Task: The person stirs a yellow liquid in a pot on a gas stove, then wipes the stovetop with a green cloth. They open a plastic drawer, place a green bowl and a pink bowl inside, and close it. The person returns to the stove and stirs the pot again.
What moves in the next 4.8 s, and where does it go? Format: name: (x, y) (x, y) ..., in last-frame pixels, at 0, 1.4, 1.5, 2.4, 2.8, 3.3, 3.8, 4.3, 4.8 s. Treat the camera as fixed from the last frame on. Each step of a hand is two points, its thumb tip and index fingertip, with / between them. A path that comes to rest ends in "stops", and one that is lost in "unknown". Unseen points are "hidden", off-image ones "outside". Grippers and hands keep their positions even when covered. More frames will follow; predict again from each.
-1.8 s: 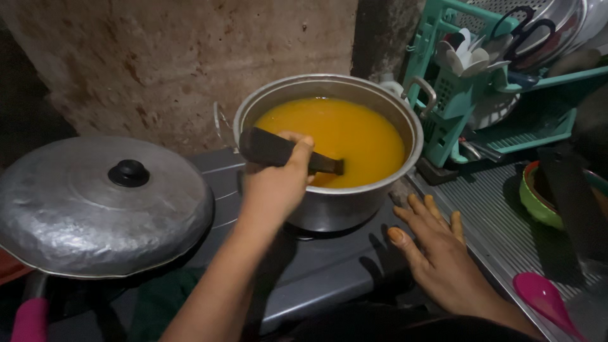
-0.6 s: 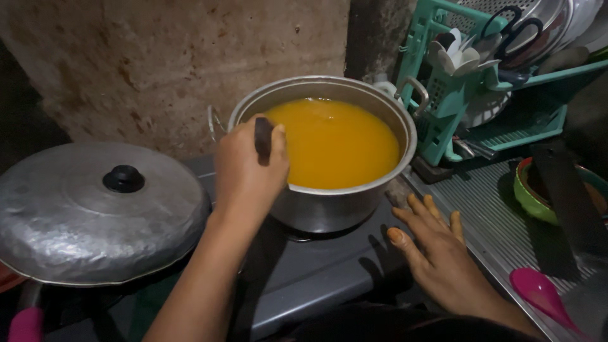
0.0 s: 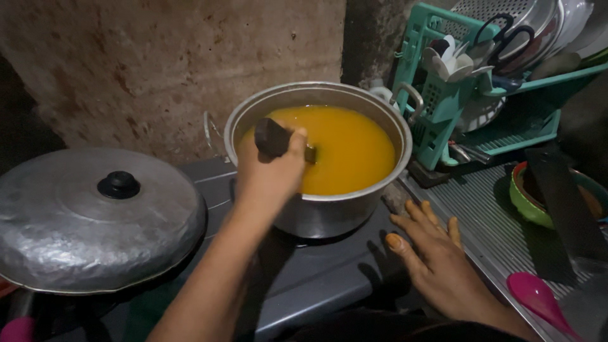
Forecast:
dark wooden spatula: (300, 151) (263, 152) (259, 150) (319, 179) (369, 187) (367, 191) (326, 210) (302, 234) (297, 215)
left hand: (302, 132)/(298, 136) (266, 135)/(263, 136) (274, 136)/(267, 138) (341, 207)/(352, 152) (379, 222)/(371, 166) (369, 241)/(366, 181) (279, 227)/(283, 203) (269, 262)/(278, 243) (189, 184)/(189, 176)
right hand: (394, 241)/(392, 219) (391, 240)/(385, 220) (390, 240)/(386, 221) (367, 136)/(332, 156) (379, 160)/(354, 170) (379, 178)/(350, 166) (321, 228)/(322, 187) (289, 252)/(294, 208) (283, 256)/(297, 197)

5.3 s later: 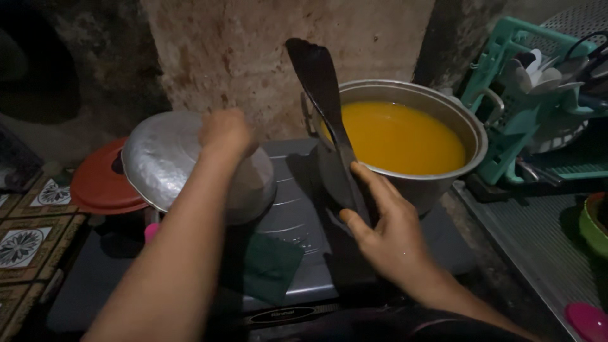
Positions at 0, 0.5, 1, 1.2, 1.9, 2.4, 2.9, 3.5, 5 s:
dark wooden spatula: (346, 157) (357, 157) (363, 158) (383, 150) (489, 119) (544, 88) (524, 81) (497, 88) (306, 180)
large domed aluminium lid with black knob: (198, 166) (195, 165) (199, 157) (200, 146) (330, 83) (409, 103) (411, 106) (399, 108) (405, 118)
left hand: (248, 137)/(239, 124) (232, 142)/(230, 134) (226, 127)/(225, 122) (219, 110)/(217, 101) (339, 23)/(335, 7) (433, 62)/(439, 45) (434, 70)/(435, 57) (415, 77)/(419, 66) (283, 213)/(280, 203)
right hand: (343, 213)/(356, 162) (352, 214)/(366, 165) (355, 214)/(370, 163) (373, 206)/(390, 157) (463, 165)/(493, 118) (519, 137)/(558, 82) (502, 117)/(531, 68) (480, 121)/(503, 78) (328, 233)/(321, 190)

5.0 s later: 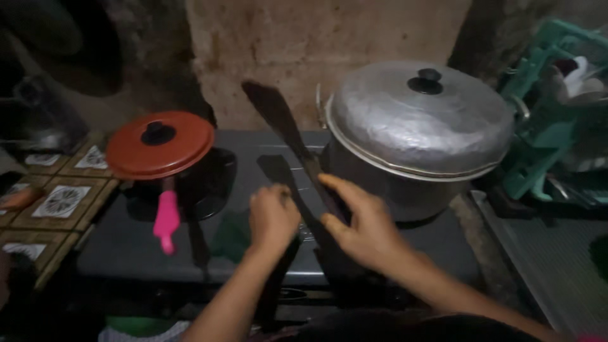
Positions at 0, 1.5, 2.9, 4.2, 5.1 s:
dark wooden spatula: (311, 166) (294, 204) (290, 186) (463, 105) (491, 118)
dark green cloth: (242, 237) (230, 234) (228, 238) (230, 236) hidden
left hand: (289, 198)/(288, 189) (266, 241)/(265, 223) (275, 233)/(270, 218) (286, 247)/(280, 236) (443, 78)/(441, 68)
right hand: (326, 219)/(324, 177) (298, 237)/(296, 211) (301, 219)/(301, 190) (483, 125)/(490, 110) (520, 158)/(529, 130)

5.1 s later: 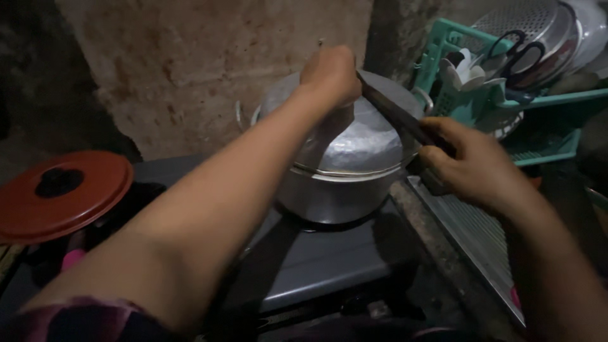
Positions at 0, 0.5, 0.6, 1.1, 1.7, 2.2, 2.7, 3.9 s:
dark wooden spatula: (399, 116) (389, 114) (389, 115) (384, 116) (376, 105) stops
dark green cloth: hidden hidden hidden hidden (156, 280) (165, 292) (167, 288) (307, 263)
left hand: (349, 86)/(346, 76) (356, 80)/(354, 70) (354, 81)/(352, 69) (352, 76)/(351, 67) (323, 85)/(319, 78) (199, 277)/(178, 262) (191, 283)/(171, 262) (319, 281)/(299, 257)
right hand: (423, 152)/(427, 124) (413, 153)/(419, 122) (412, 154)/(420, 124) (403, 160)/(417, 128) (348, 168)/(340, 148) (236, 283)/(229, 259) (201, 311)/(188, 274) (321, 296)/(313, 248)

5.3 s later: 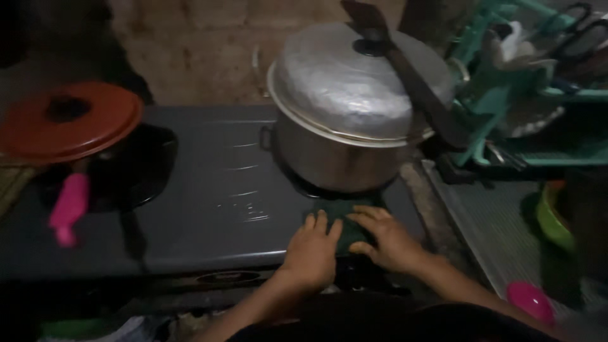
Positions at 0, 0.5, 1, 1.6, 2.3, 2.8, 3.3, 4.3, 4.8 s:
dark green cloth: (344, 223) (233, 228) (157, 195) (121, 183) (146, 162) (180, 145) (151, 175) (142, 190) (151, 158)
left hand: (327, 257)/(337, 220) (255, 256)/(233, 224) (189, 223)/(179, 194) (170, 210)/(162, 181) (172, 208)/(163, 180) (174, 207)/(165, 185) (172, 208)/(162, 183) (163, 212)/(152, 178) (162, 220)/(144, 179)
right hand: (352, 249)/(349, 215) (255, 254)/(249, 218) (192, 221)/(195, 191) (180, 206)/(196, 181) (179, 178)/(183, 158) (208, 156)/(222, 139) (183, 195)/(193, 175) (172, 207)/(183, 190) (177, 165)/(179, 151)

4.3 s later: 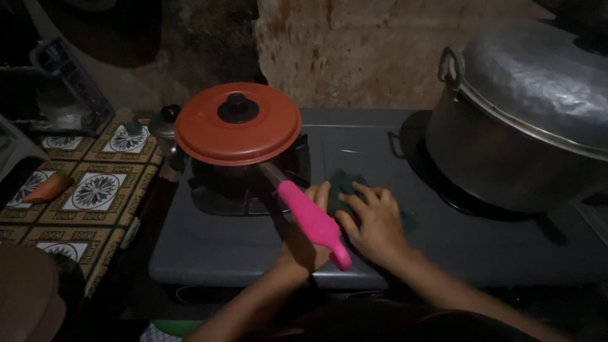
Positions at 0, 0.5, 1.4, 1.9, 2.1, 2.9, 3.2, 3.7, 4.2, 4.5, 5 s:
dark green cloth: (361, 199) (346, 161) (376, 201) (395, 202) (449, 225) (437, 216) (527, 235) (428, 230) (366, 212) (337, 235) (257, 239)
left hand: (335, 221)/(324, 183) (338, 230)/(319, 184) (332, 233)/(322, 198) (332, 225)/(325, 201) (333, 233)/(326, 205) (328, 234)/(324, 204) (327, 228)/(326, 203) (328, 224)/(326, 200) (347, 228)/(334, 199) (333, 256)/(326, 219) (252, 258)/(240, 223)
right hand: (340, 216)/(345, 197) (327, 168)/(326, 154) (359, 212)/(361, 193) (380, 214)/(387, 194) (432, 238)/(442, 219) (425, 230)/(436, 210) (501, 243)/(520, 237) (413, 245)/(424, 224) (348, 237)/(346, 214) (324, 263)/(314, 240) (239, 272)/(226, 248)

